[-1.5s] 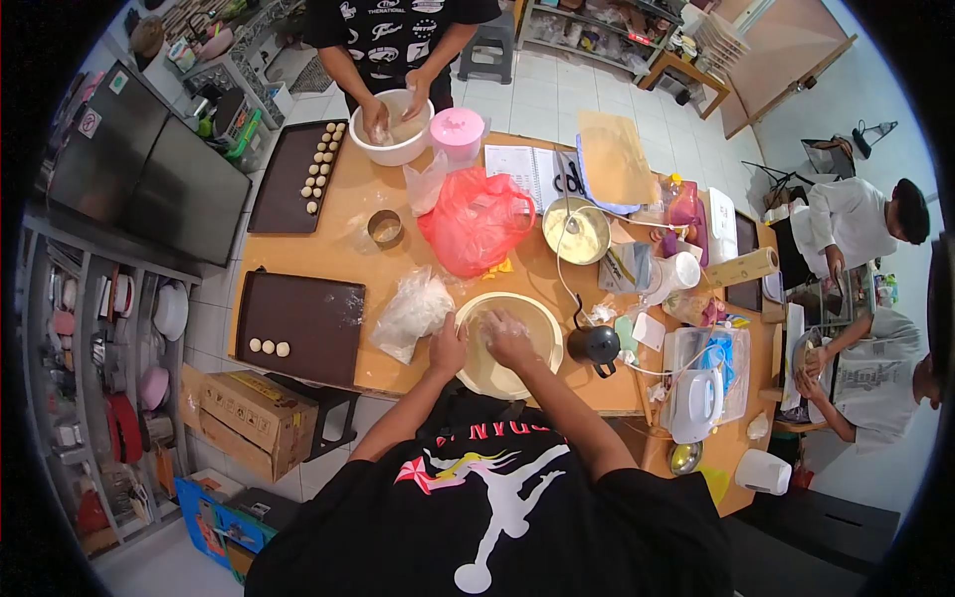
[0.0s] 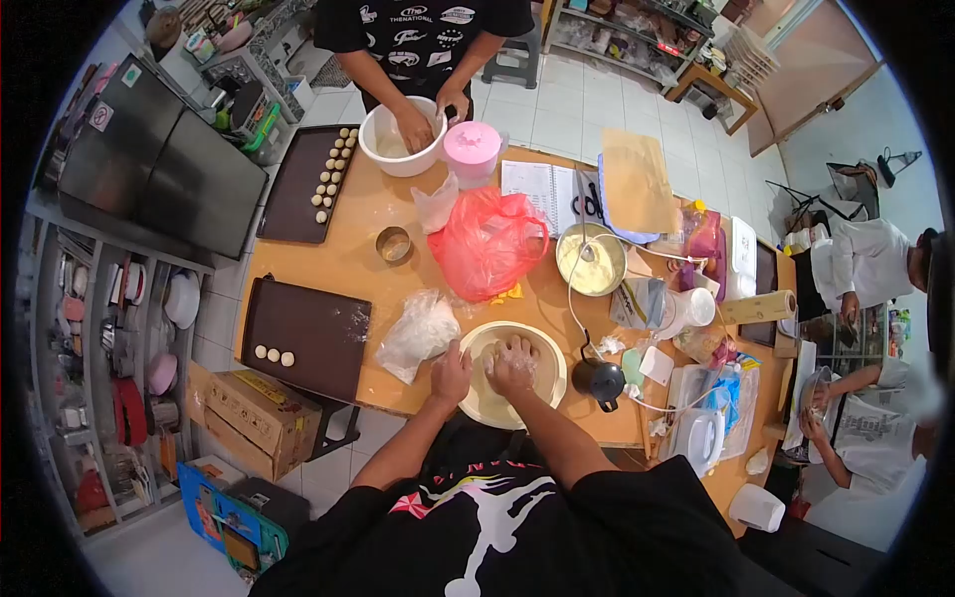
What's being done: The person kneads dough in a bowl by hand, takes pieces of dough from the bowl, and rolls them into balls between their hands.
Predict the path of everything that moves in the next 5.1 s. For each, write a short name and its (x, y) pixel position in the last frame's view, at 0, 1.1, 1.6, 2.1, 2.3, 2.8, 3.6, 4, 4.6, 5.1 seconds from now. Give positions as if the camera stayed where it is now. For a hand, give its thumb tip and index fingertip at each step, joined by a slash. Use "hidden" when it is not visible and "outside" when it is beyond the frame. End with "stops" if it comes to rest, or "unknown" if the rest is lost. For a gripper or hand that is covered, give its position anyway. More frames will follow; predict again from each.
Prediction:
lump of pale dough: (510, 357) (502, 385) (498, 376) (500, 363) (502, 359) (505, 353) (509, 378) (513, 376) (502, 382) (500, 371)
right hand: (489, 360)/(499, 349) (482, 390)/(489, 382) (480, 376)/(490, 372) (483, 359)/(490, 358) (484, 354)/(492, 354) (487, 346)/(494, 344) (506, 379)/(526, 364) (506, 374)/(513, 361) (482, 381)/(491, 366) (484, 367)/(491, 362)

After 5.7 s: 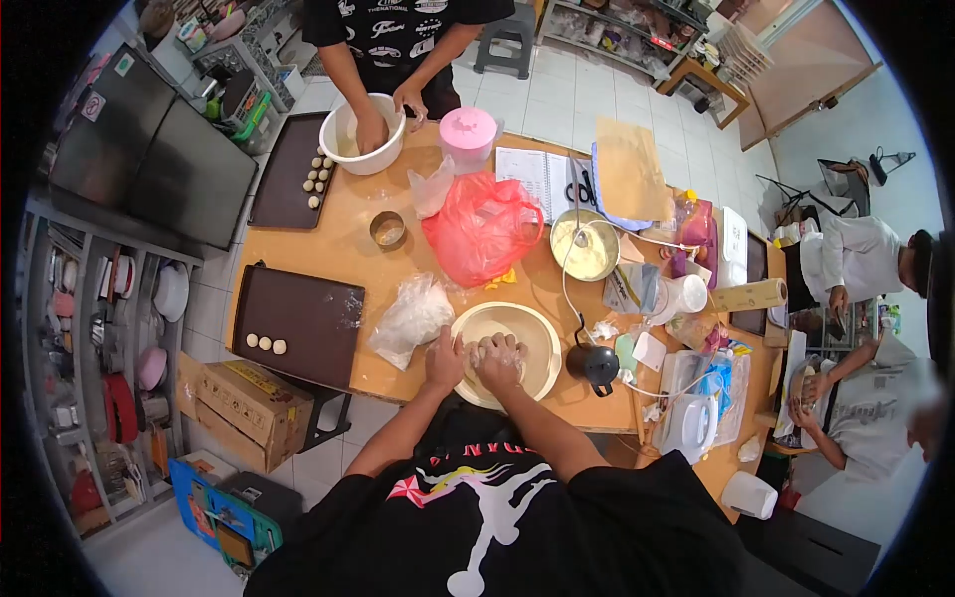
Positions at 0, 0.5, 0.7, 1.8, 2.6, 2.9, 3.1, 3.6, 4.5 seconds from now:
lump of pale dough: (494, 354) (503, 340) (504, 345) (502, 371) (499, 344) (506, 342) (513, 355) (496, 383) (503, 335)
right hand: (476, 348)/(486, 345) (491, 327)/(500, 329) (496, 328)/(499, 330) (485, 369)/(497, 362) (482, 342)/(490, 340) (496, 330)/(498, 339) (504, 348)/(509, 354) (480, 389)/(494, 375) (488, 321)/(497, 324)

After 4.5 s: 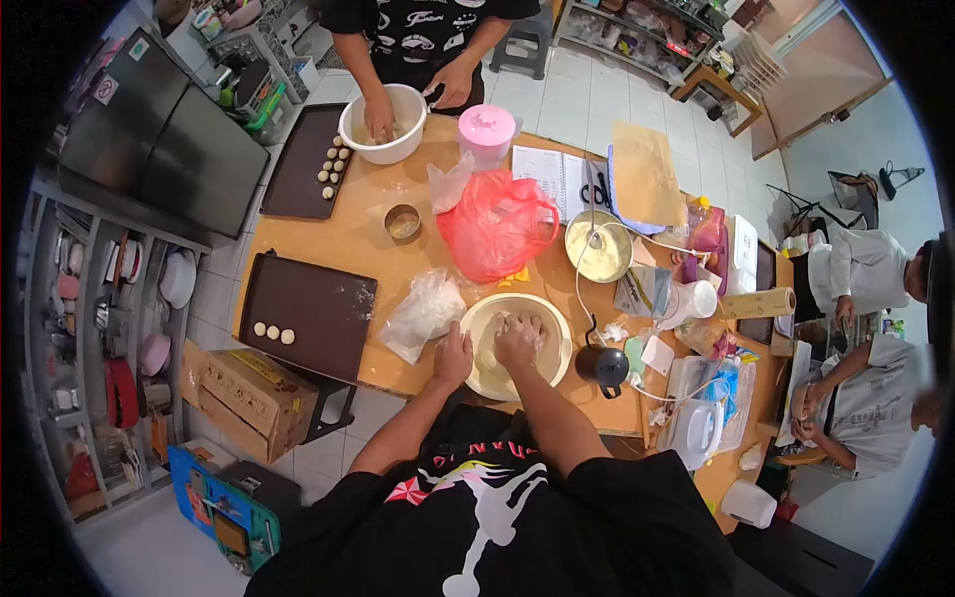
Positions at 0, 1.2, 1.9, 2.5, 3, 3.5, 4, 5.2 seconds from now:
lump of pale dough: (515, 333) (492, 356) (511, 328) (504, 331) (511, 357) (505, 341) (509, 331) (520, 342)
right hand: (500, 318)/(509, 322) (482, 355)/(486, 352) (528, 320)/(521, 323) (500, 346)/(499, 325) (498, 370)/(511, 349) (491, 346)/(507, 336) (502, 332)/(512, 325) (511, 345)/(525, 341)

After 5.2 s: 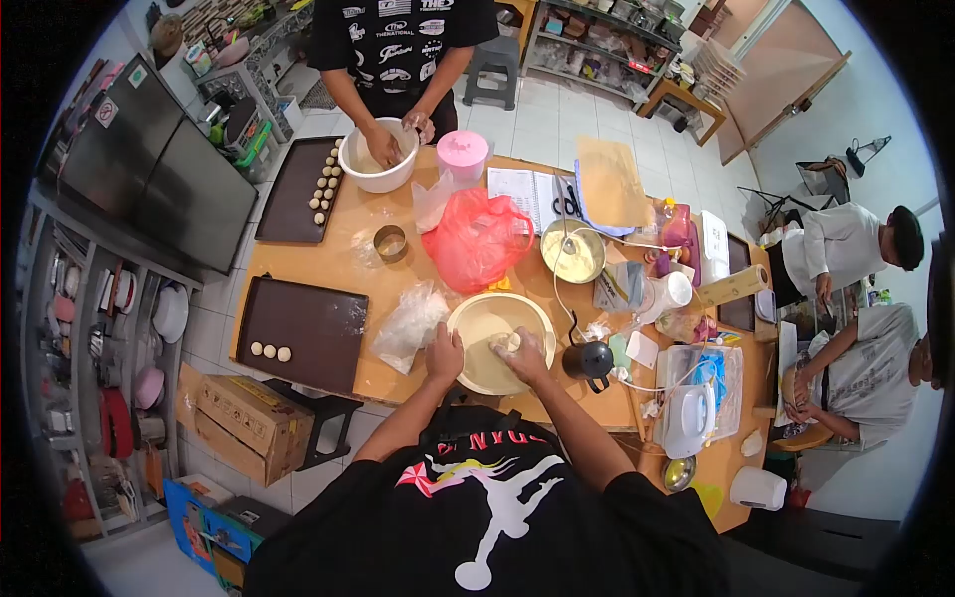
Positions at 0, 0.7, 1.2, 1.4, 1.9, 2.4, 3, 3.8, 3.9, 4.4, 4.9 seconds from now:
lump of pale dough: (506, 343) (508, 344) (515, 352) (511, 343) (498, 338) (504, 366) (490, 363) (487, 345) (487, 346) (490, 357) (484, 365)
right hand: (497, 344)/(511, 340) (491, 353)/(500, 323) (510, 349)/(513, 345) (503, 342)/(506, 331) (487, 330)/(492, 326) (514, 366)/(511, 358) (489, 367)/(494, 363) (504, 333)/(495, 332) (512, 330)/(506, 324) (498, 359)/(498, 350) (483, 373)/(485, 367)

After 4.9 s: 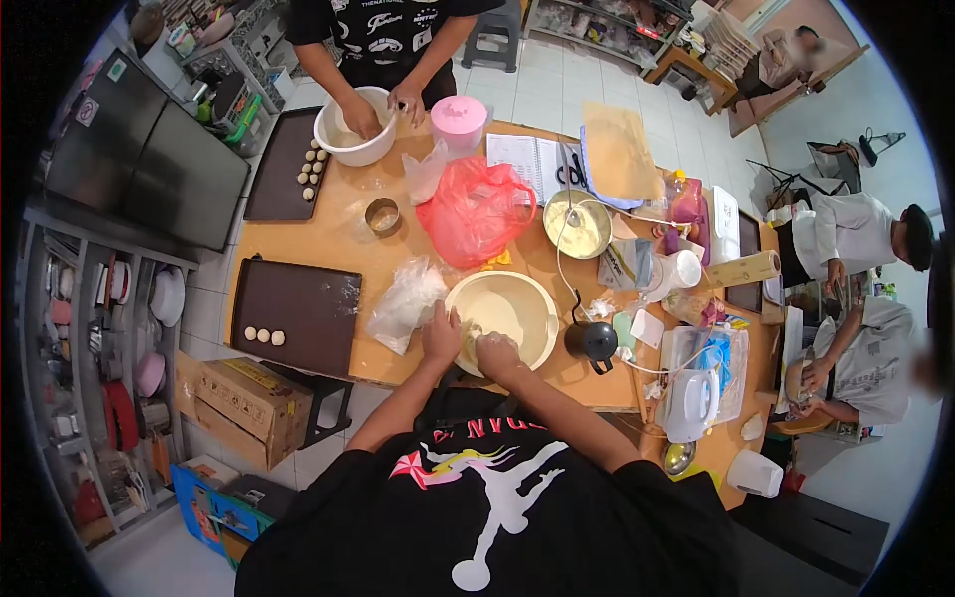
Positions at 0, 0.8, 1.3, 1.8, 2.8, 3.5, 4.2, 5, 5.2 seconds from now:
lump of pale dough: (483, 345) (477, 325) (475, 322) (488, 354) (495, 315) (504, 317) (509, 323) (490, 335) (485, 336)
right hand: (481, 354)/(484, 347) (476, 342)/(464, 338) (471, 324)/(469, 318) (491, 359)/(494, 356) (495, 306)/(489, 306) (490, 337)/(494, 316) (496, 317)/(508, 304) (478, 350)/(494, 316) (477, 349)/(493, 322)

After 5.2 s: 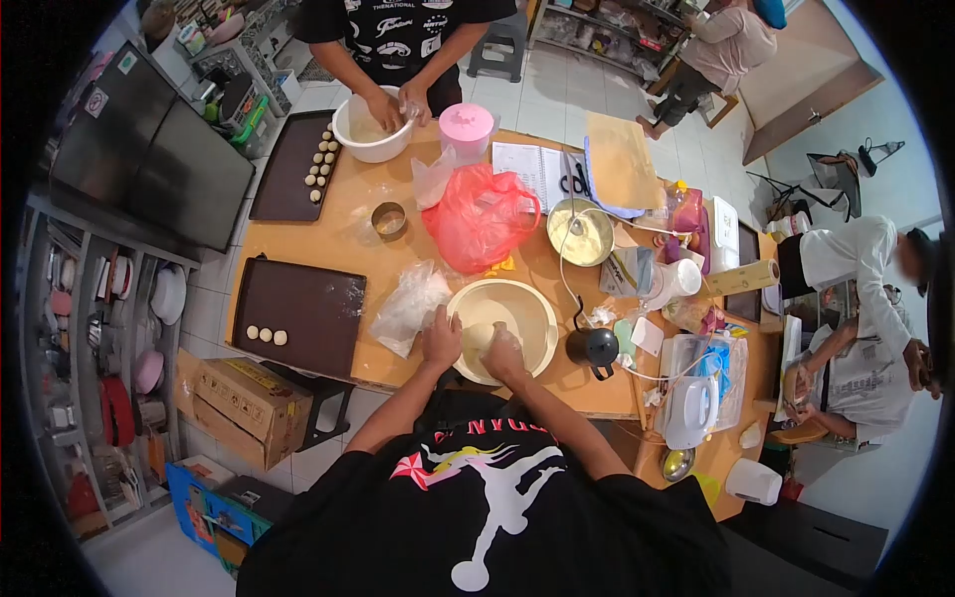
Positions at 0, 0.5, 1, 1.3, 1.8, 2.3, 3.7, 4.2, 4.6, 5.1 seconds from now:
lump of pale dough: (488, 340) (488, 333) (495, 327) (495, 325) (496, 325) (502, 326) (502, 325) (512, 343) (487, 345) (492, 320)
right hand: (479, 353)/(496, 327) (489, 345)/(494, 333) (496, 342)/(510, 321) (488, 343)/(516, 301) (504, 315)/(513, 293) (488, 333)/(505, 295) (498, 300)/(501, 288) (506, 353)/(504, 339) (474, 354)/(480, 348) (497, 303)/(487, 306)

